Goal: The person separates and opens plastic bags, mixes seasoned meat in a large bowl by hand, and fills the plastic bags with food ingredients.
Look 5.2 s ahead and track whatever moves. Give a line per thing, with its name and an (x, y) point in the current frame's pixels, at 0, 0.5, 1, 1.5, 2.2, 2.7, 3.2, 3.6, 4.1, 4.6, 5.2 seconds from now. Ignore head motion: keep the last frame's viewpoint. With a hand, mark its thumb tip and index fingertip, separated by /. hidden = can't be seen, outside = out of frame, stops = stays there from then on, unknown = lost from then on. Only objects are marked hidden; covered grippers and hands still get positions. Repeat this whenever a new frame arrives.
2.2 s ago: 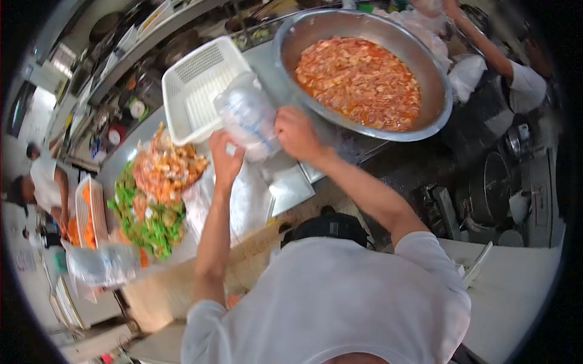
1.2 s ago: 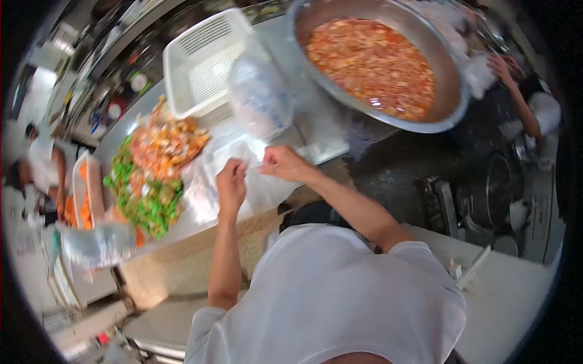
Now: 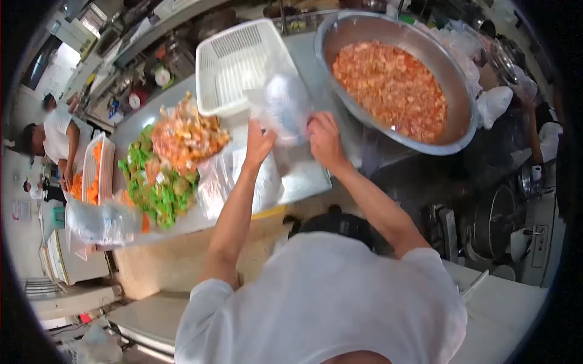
clear plastic bag: hidden (255, 170) (290, 157) (277, 94) (283, 97) (283, 97) (283, 97) hidden hidden hidden hidden
clear plastic bag: hidden hidden hidden hidden (250, 166) (271, 179) (315, 145) (279, 97) stops
crumpled clear bag with blue print: hidden hidden hidden hidden hidden (216, 196) (216, 196) (216, 196) (219, 201) (263, 189) (282, 175)
left hand: (273, 128)/(268, 115) (255, 169)/(252, 173) (259, 163)/(266, 174) (266, 125)/(266, 120) (258, 169)/(254, 173) (256, 165)/(262, 168) (280, 155)/(287, 171) (266, 129)/(262, 128) (259, 185)/(247, 177) (233, 166)/(240, 165) (287, 167)/(298, 168)
right hand: (314, 131)/(311, 128) (290, 172)/(289, 167) (314, 139)/(326, 143) (319, 110)/(316, 107) (309, 160)/(307, 157) (276, 180)/(282, 172) (343, 128)/(348, 115) (315, 119)/(311, 116) (322, 141)/(321, 130) (285, 197)/(289, 192) (289, 167)/(289, 170)

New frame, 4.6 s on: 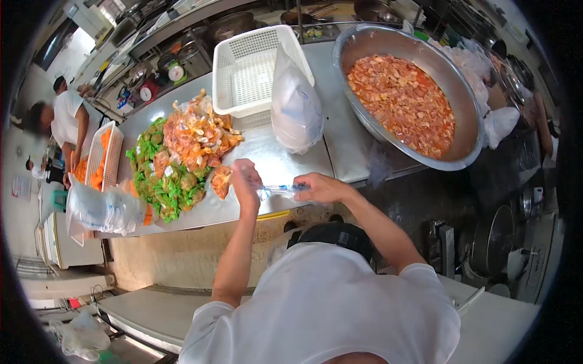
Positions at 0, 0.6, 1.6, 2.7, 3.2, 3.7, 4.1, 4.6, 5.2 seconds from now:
crumpled clear bag with blue print: (278, 189) (295, 178) (278, 190) (254, 195) (237, 211) (234, 207) (249, 207) (291, 197) (312, 198)
left hand: (246, 166)/(252, 165) (297, 172)/(308, 174) (279, 189)/(278, 179) (270, 197)/(270, 200) (263, 211)/(265, 205) (262, 199)/(263, 198) (265, 201)/(267, 195) (284, 192)/(287, 187) (307, 186)/(313, 187)
right hand: (295, 200)/(299, 196) (300, 172)/(299, 175) (294, 193)/(299, 193) (282, 191)/(276, 196) (265, 204)/(268, 203) (262, 195)/(263, 198) (266, 202)/(271, 206) (300, 188)/(304, 181) (310, 183)/(310, 177)

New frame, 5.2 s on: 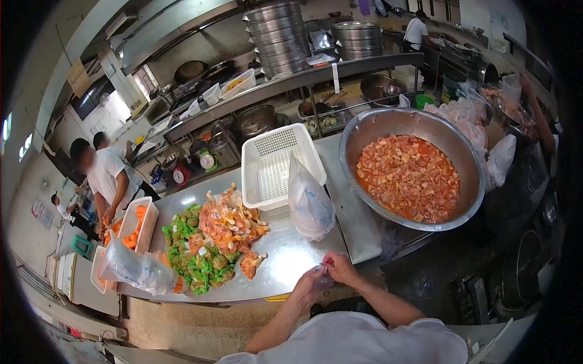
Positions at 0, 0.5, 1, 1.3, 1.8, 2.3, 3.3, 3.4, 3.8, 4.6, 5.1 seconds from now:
crumpled clear bag with blue print: (322, 273) (318, 267) (318, 263) (319, 260) (313, 266) (317, 276) (322, 273) (320, 271) (320, 274) (315, 278) (309, 276)
left hand: (322, 266)/(327, 266) (324, 266)/(325, 265) (318, 265)/(315, 267) (305, 265)/(304, 270) (294, 260)/(294, 265) (317, 281)/(323, 277) (321, 270)/(324, 268) (320, 270)/(322, 265) (322, 273)/(325, 269) (313, 273)/(317, 275) (301, 275)/(303, 277)
right hand: (326, 263)/(326, 259) (324, 268)/(325, 264) (327, 262)/(326, 259) (335, 255)/(334, 255) (338, 270)/(340, 270) (318, 267)/(319, 267) (326, 271)/(326, 264) (324, 274)/(325, 267) (327, 275)/(327, 268) (320, 274)/(320, 273) (317, 265)/(316, 266)

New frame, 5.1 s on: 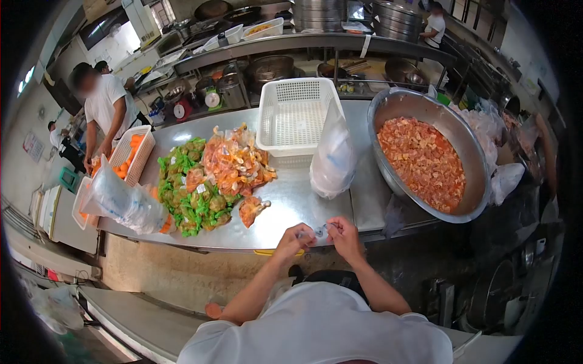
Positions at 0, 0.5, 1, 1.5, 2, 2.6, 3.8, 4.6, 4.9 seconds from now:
crumpled clear bag with blue print: (319, 234) (322, 238) (330, 239) (327, 236) (323, 233) (450, 131) hidden hidden hidden
left hand: (310, 232)/(311, 235) (323, 236)/(324, 234) (330, 231)/(330, 237) (322, 233)/(323, 232) (320, 228)/(320, 227) (330, 216)/(332, 219) (316, 215)/(314, 206) (201, 241)/(201, 237) (266, 217)/(264, 211)
right hand: (330, 224)/(328, 225) (330, 229)/(326, 229) (337, 236)/(335, 230) (334, 233)/(333, 224) (328, 235)/(324, 224) (454, 138)/(453, 128) (383, 186)/(385, 179) (323, 223)/(326, 217) (333, 197)/(344, 180)

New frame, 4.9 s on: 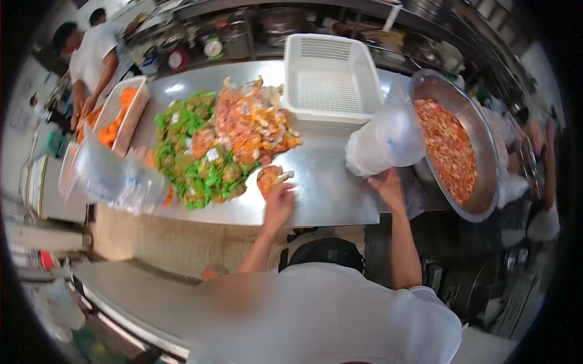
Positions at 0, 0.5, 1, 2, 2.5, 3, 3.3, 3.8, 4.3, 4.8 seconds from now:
tapered stack of opened plastic bags: (387, 138) (357, 155) (198, 240) (117, 277) (116, 205) (130, 188) stops
bulky stack of opened plastic bags: (118, 177) (118, 177) (118, 177) (127, 203) (250, 174) (296, 157) (238, 168) (254, 183) stops
clear plastic bag: (394, 133) (362, 148) (193, 235) (116, 276) (117, 195) (122, 185) (122, 185) hidden hidden hidden
left hand: (293, 194)/(292, 187) (350, 196)/(325, 155) (249, 248)/(221, 235) (169, 268)/(159, 266) (163, 206)/(140, 205) (212, 215)/(185, 211) (273, 231)/(245, 220) (257, 241)/(225, 234) (232, 261)/(208, 265) (449, 196)/(447, 208)
right hand: (370, 179)/(381, 160) (355, 191)/(354, 175) (260, 223)/(246, 219) (169, 230)/(169, 195) (266, 230)/(267, 209) (292, 214)/(295, 193) (339, 156)/(348, 130) (369, 141)/(375, 128) (449, 214)/(463, 188) (451, 124)/(453, 109)

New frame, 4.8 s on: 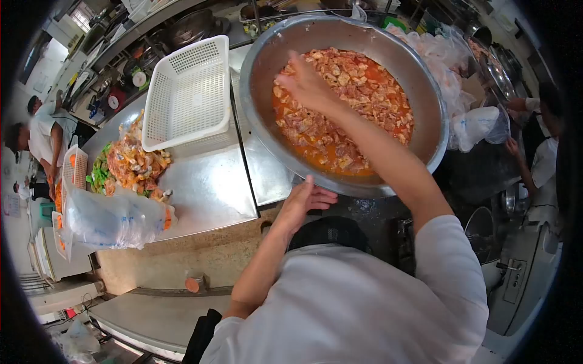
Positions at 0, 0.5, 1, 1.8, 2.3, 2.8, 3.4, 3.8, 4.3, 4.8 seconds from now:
large steel bowl of seasoned meat: (343, 106) (334, 108) (335, 105) (333, 105) stops
clear plastic bag: hidden hidden hidden hidden hidden (81, 217) (82, 218) (55, 264) (213, 195) (212, 180)
gray cleaning rag: (299, 186) (299, 186) (280, 181) hidden hidden (258, 166) stops
left hand: (310, 175)/(324, 188) (267, 144)/(276, 159) (278, 178)/(276, 169) (261, 155)/(267, 150) (254, 143)/(262, 140) (192, 169)/(196, 161) (63, 226)/(59, 223) unknown
right hand: (279, 77)/(293, 53) (388, 98)/(390, 109) (390, 87)/(393, 91) (340, 74)/(336, 76) (315, 49)/(316, 53) (376, 105)/(372, 96) (344, 145)/(339, 131) (348, 125)/(353, 117) (326, 124)/(333, 127) (311, 118)/(309, 123)

